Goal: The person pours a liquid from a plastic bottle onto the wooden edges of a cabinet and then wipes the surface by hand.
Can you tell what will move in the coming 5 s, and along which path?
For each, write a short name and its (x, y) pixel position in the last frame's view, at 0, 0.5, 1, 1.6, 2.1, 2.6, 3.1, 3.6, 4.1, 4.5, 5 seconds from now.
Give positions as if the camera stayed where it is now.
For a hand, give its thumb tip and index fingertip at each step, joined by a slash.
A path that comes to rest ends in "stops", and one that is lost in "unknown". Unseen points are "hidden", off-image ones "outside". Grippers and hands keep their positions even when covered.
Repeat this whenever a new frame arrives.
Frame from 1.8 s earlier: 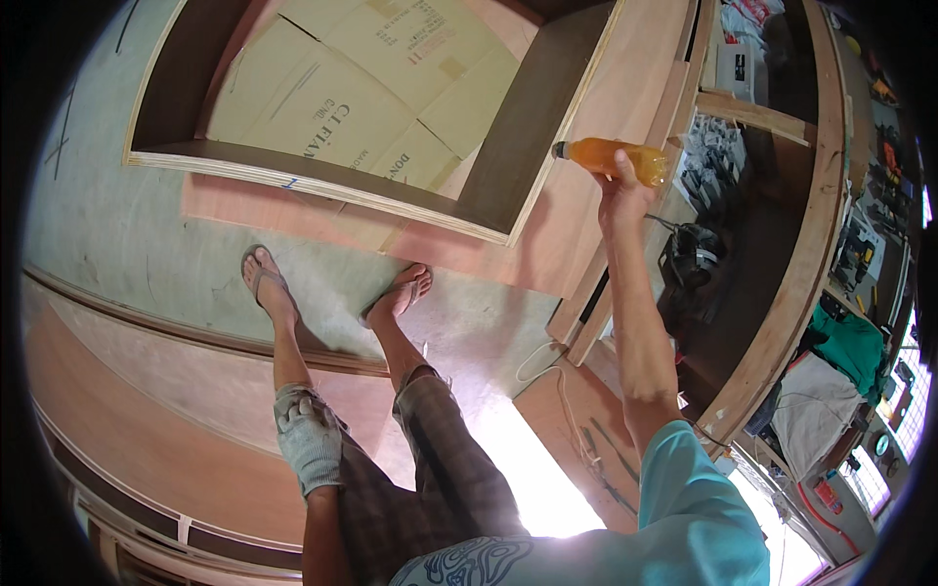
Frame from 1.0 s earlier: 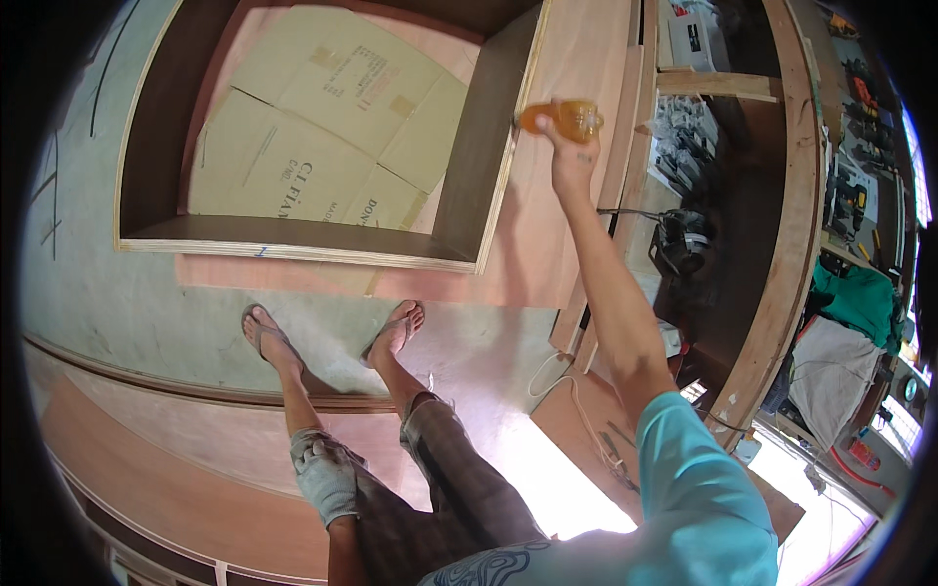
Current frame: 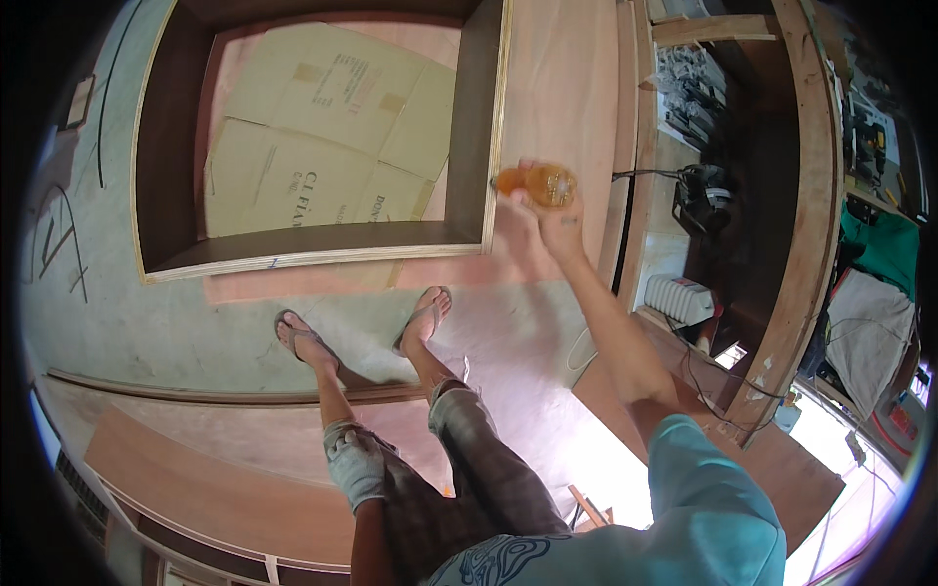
clear plastic bottle of amber liquid: (538, 183) (531, 193) (528, 208) (530, 208) (538, 244) (520, 248) (518, 234) (524, 224) (524, 202) (522, 275) (523, 261)
right hand: (515, 193)/(535, 167) (506, 194)/(528, 167) (502, 207)/(525, 177) (506, 213)/(527, 185) (512, 252)/(536, 225) (500, 250)/(520, 221) (499, 231)/(519, 204) (504, 217)/(523, 189) (499, 212)/(516, 182) (505, 276)/(519, 245) (501, 270)/(524, 242)

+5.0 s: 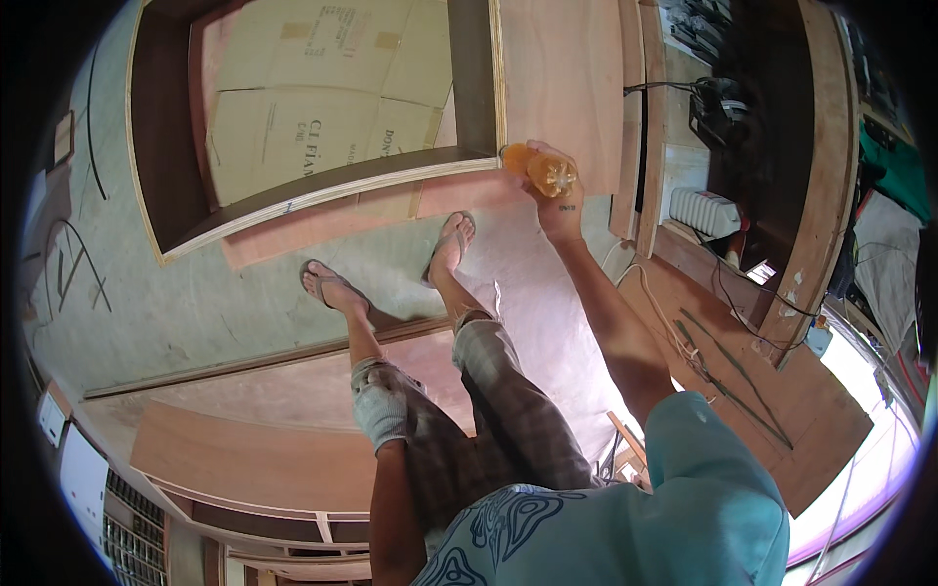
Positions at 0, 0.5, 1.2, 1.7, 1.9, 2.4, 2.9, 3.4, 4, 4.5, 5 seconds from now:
clear plastic bottle of amber liquid: (541, 168) (526, 184) (520, 190) (534, 212) (546, 195) (519, 186) (533, 181) (535, 177) (504, 187) (513, 181) (510, 173)
left hand: (395, 380)/(376, 379) (393, 385)/(373, 384) (402, 397)/(369, 389) (392, 396)/(350, 390) (373, 392)/(335, 387) (319, 383)/(296, 377) (311, 380)/(288, 368) (315, 382)/(292, 369) stops
right hand: (519, 180)/(540, 150) (509, 188)/(524, 159) (506, 200)/(527, 165) (512, 224)/(530, 190) (517, 201)/(549, 177) (492, 186)/(517, 169) (507, 183)/(527, 169) (513, 174)/(539, 160) (484, 188)/(507, 166) (488, 184)/(508, 165) (478, 180)/(501, 162)

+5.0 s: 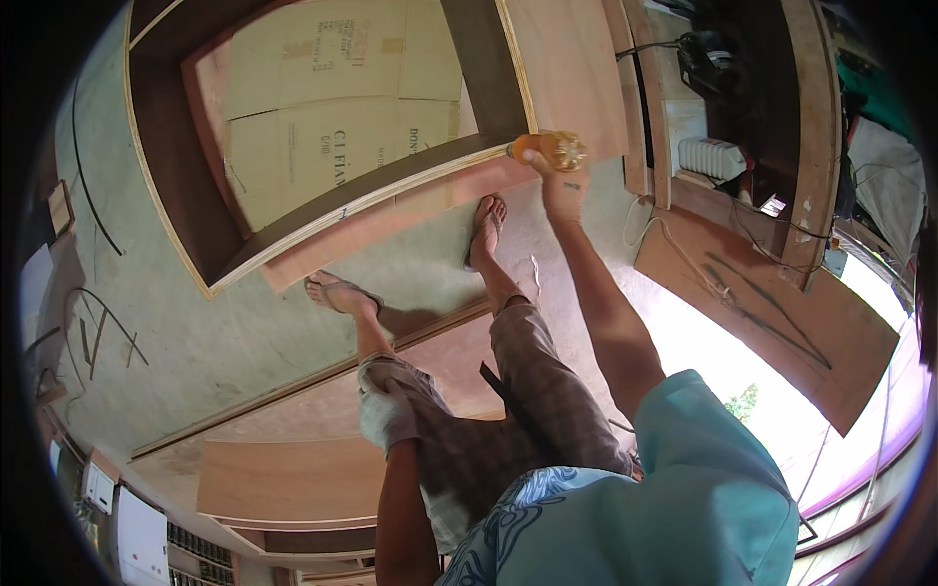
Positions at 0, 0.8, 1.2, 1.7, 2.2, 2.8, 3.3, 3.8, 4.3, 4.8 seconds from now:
clear plastic bottle of amber liquid: (551, 149) (557, 154) (539, 153) (565, 97) (571, 159) (517, 170) (359, 234) (320, 255) (336, 238) (446, 191)
right hand: (525, 159)/(541, 141) (532, 154)/(550, 136) (509, 161)/(528, 139) (541, 93)/(562, 71) (550, 163)/(567, 139) (484, 183)/(504, 156) (351, 240)/(351, 213) (331, 248)/(319, 228) (338, 237)/(338, 212) (427, 197)/(445, 171)

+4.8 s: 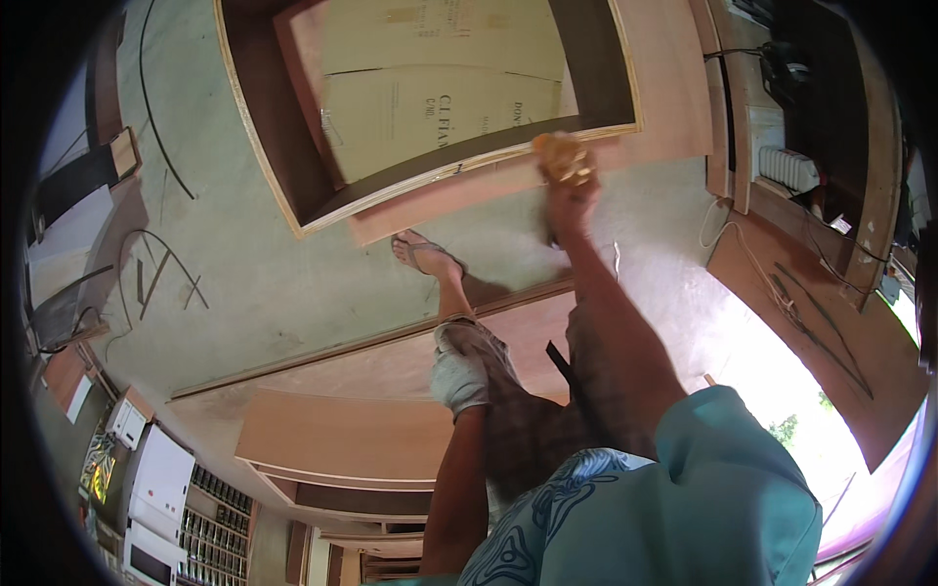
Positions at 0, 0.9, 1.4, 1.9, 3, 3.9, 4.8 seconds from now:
clear plastic bottle of amber liquid: (561, 158) (512, 173) (613, 152) (568, 175) (549, 164) (538, 172) (481, 175)
left hand: (465, 343)/(442, 336) (464, 344)/(439, 338) (466, 344)/(440, 335) (472, 341)/(449, 334) (468, 338)/(443, 331) (469, 345)/(443, 342) (400, 364)/(381, 354)
right hand: (543, 162)/(561, 140) (507, 176)/(521, 150) (587, 158)/(607, 143) (549, 180)/(568, 156) (536, 172)/(549, 149) (523, 178)/(543, 151) (452, 182)/(469, 156)

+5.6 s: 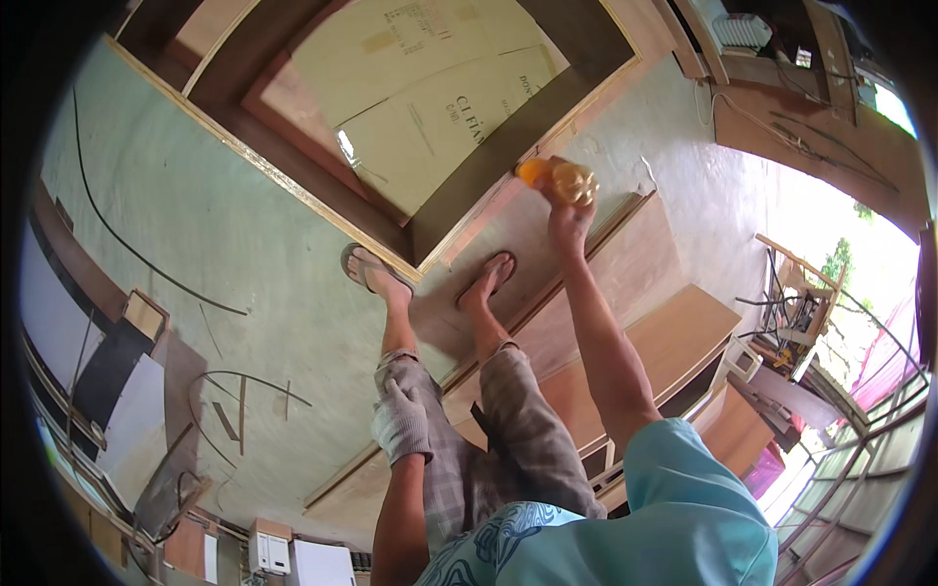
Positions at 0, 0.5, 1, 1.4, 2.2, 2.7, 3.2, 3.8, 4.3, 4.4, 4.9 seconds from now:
clear plastic bottle of amber liquid: (560, 180) (590, 145) (523, 210) (503, 226) (502, 221) (560, 163) (547, 183) (586, 140) (628, 100) (582, 123) (531, 201)
left hand: (415, 389)/(393, 381) (409, 400)/(392, 395) (417, 420)/(395, 413) (417, 424)/(400, 418) (410, 423)/(395, 419) stops
right hand: (548, 178)/(560, 162) (575, 137)/(597, 128) (517, 208)/(525, 190) (501, 226)/(504, 208) (498, 216)/(510, 198) (536, 166)/(554, 153) (514, 192)/(537, 166) (570, 145)/(595, 129) (612, 92)/(628, 90) (572, 122)/(588, 111) (524, 211)/(526, 192)

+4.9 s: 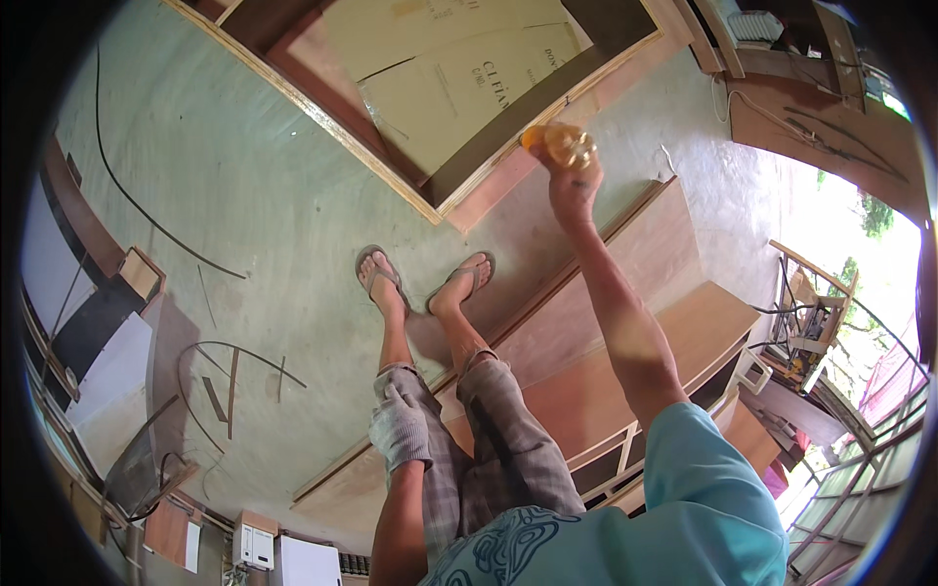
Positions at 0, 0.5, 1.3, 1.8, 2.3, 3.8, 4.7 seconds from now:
clear plastic bottle of amber liquid: (560, 145) (537, 176) (554, 148) (587, 114) (507, 197) (523, 171) (493, 209)
left hand: (408, 396)/(392, 390) (402, 397)/(387, 392) (403, 393)/(388, 387) (407, 390)/(392, 386) (406, 385)/(389, 380) (391, 388)/(376, 378) (395, 387)/(381, 379)
right hand: (552, 154)/(554, 135) (510, 182)/(529, 159) (546, 160)/(542, 139) (569, 118)/(580, 105) (494, 214)/(503, 185) (510, 182)/(513, 161) (462, 220)/(485, 192)

